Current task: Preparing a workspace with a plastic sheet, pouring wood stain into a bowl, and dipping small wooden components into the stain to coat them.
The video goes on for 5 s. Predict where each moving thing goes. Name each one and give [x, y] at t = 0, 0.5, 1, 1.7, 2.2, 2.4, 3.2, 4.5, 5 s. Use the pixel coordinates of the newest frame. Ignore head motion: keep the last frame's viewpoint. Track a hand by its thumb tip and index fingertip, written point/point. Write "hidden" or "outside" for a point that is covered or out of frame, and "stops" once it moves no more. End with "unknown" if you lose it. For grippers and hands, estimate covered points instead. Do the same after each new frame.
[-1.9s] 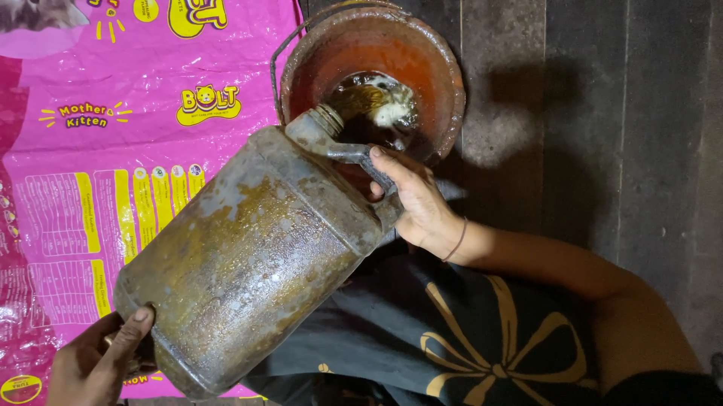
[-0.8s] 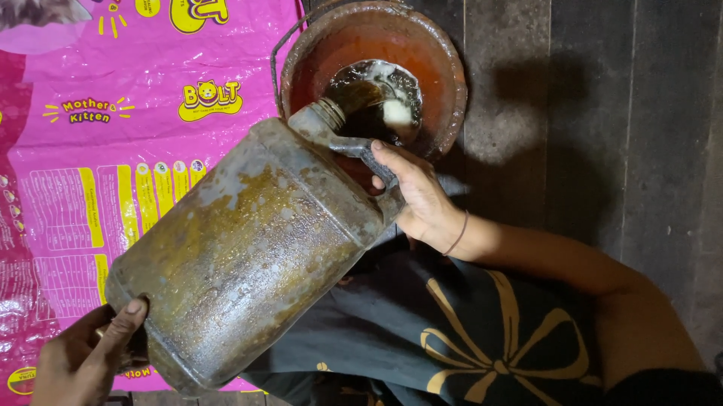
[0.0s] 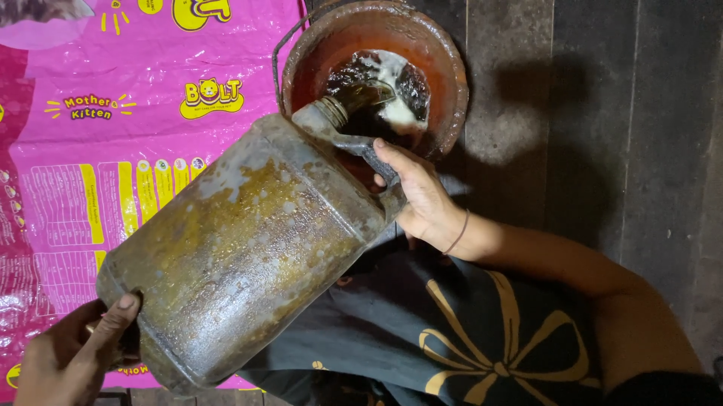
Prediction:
stained plastic jerrycan: [245, 245] [245, 244] [243, 246] [240, 248] [237, 245] [233, 247] [228, 252] [215, 245] [212, 244]
left hand: [133, 298]/[139, 305] [128, 296]/[135, 299] [128, 296]/[130, 312] [118, 295]/[123, 323] [117, 289]/[112, 331] [114, 290]/[113, 323] [112, 291]/[115, 322] [92, 294]/[110, 278] [90, 293]/[88, 324]
right hand: [376, 145]/[374, 149] [378, 145]/[375, 150] [377, 144]/[368, 149] [377, 144]/[368, 150] [377, 144]/[364, 148] [377, 145]/[367, 154] [371, 147]/[361, 153] stops

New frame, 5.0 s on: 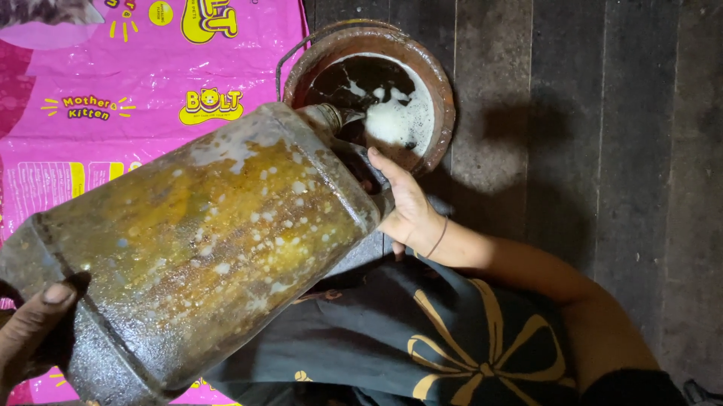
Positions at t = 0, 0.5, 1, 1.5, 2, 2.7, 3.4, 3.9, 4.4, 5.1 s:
stained plastic jerrycan: [203, 242] [200, 242] [209, 245] [231, 246] [255, 236] [269, 203] [247, 265] [252, 264] [249, 260] [257, 253]
small whitish jerrycan cap: hidden hidden [9, 323] [62, 322] [110, 314] [226, 283] [191, 279] [216, 265] [219, 260] [204, 255]
left hand: [70, 288]/[64, 321] [68, 290]/[73, 303] [78, 292]/[86, 283] [103, 296]/[95, 320] [122, 308]/[98, 334] [211, 303]/[199, 295] [110, 353]/[94, 333] [134, 318]/[137, 307] [173, 328]/[152, 298] [176, 317]/[163, 288]
right hand: [369, 152]/[354, 159] [367, 153]/[347, 159] [367, 154]/[343, 159] [368, 156]/[346, 156] [369, 163]/[352, 159] [266, 200]/[257, 156] [209, 326]/[181, 316] [208, 332]/[178, 316] [209, 319]/[184, 304] [225, 301]/[197, 278]

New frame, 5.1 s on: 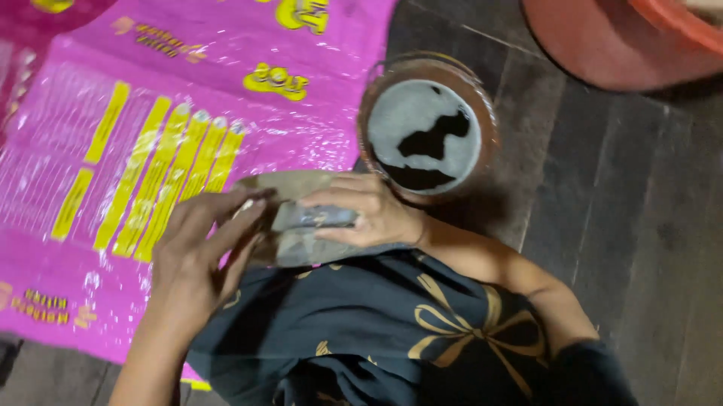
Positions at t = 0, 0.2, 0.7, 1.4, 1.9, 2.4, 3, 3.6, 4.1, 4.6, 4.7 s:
stained plastic jerrycan: [305, 218] [309, 217] [294, 221] [236, 209] outside outside outside stops
small whitish jerrycan cap: [246, 208] [226, 209] [171, 212] [84, 217] hidden hidden outside stops
left hand: [258, 237]/[264, 204] [253, 246]/[266, 209] [260, 247]/[264, 221] outside outside outside outside unknown
right hand: [310, 235]/[298, 204] [310, 234]/[305, 202] [306, 244]/[301, 214] [196, 216]/[168, 184] outside outside outside outside [11, 194]/[13, 183] unknown

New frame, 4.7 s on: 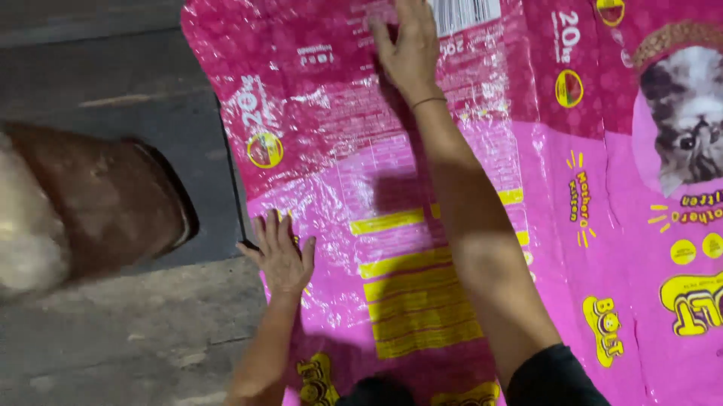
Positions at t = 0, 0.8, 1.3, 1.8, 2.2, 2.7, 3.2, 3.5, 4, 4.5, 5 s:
left hand: [310, 237]/[284, 215] [307, 234]/[285, 218] [309, 239]/[290, 218] [311, 238]/[290, 215] [315, 242]/[298, 220] [314, 240]/[293, 215] [305, 233]/[283, 211] [308, 230]/[290, 220] [307, 232]/[288, 215] [306, 231]/[291, 216] [301, 226]/[281, 208]
right hand: [375, 14]/outside outside outside outside outside outside outside outside unknown

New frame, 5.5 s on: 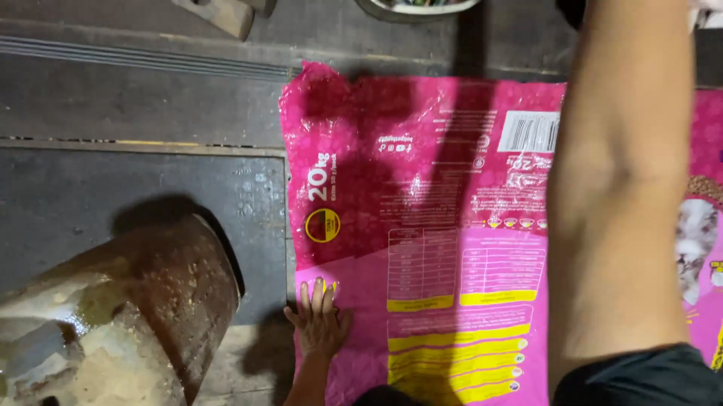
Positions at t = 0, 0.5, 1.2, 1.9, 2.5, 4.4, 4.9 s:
left hand: [347, 308]/[330, 288] [353, 308]/[329, 285] [361, 311]/[343, 297] outside/[408, 395] outside/[405, 391] outside outside

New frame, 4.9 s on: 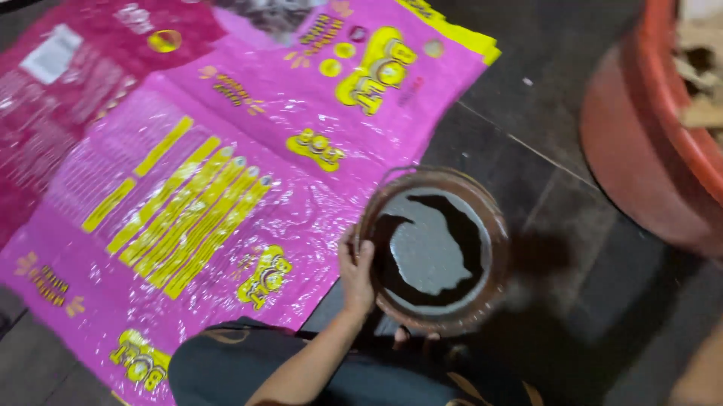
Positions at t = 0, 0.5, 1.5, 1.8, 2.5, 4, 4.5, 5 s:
small brown bucket with wire handle: [434, 253] [426, 252] [417, 253] [414, 258] [423, 250] [435, 237] stops
large red plastic basin: [667, 124] outside outside outside [716, 191] [552, 212] stops
left hand: [370, 242]/[351, 226] [360, 245]/[355, 234] [352, 241]/[345, 228] [364, 252]/[339, 235] [361, 247]/[352, 229] [323, 297]/[310, 265] [280, 304]/[243, 272] [289, 299]/[268, 267]

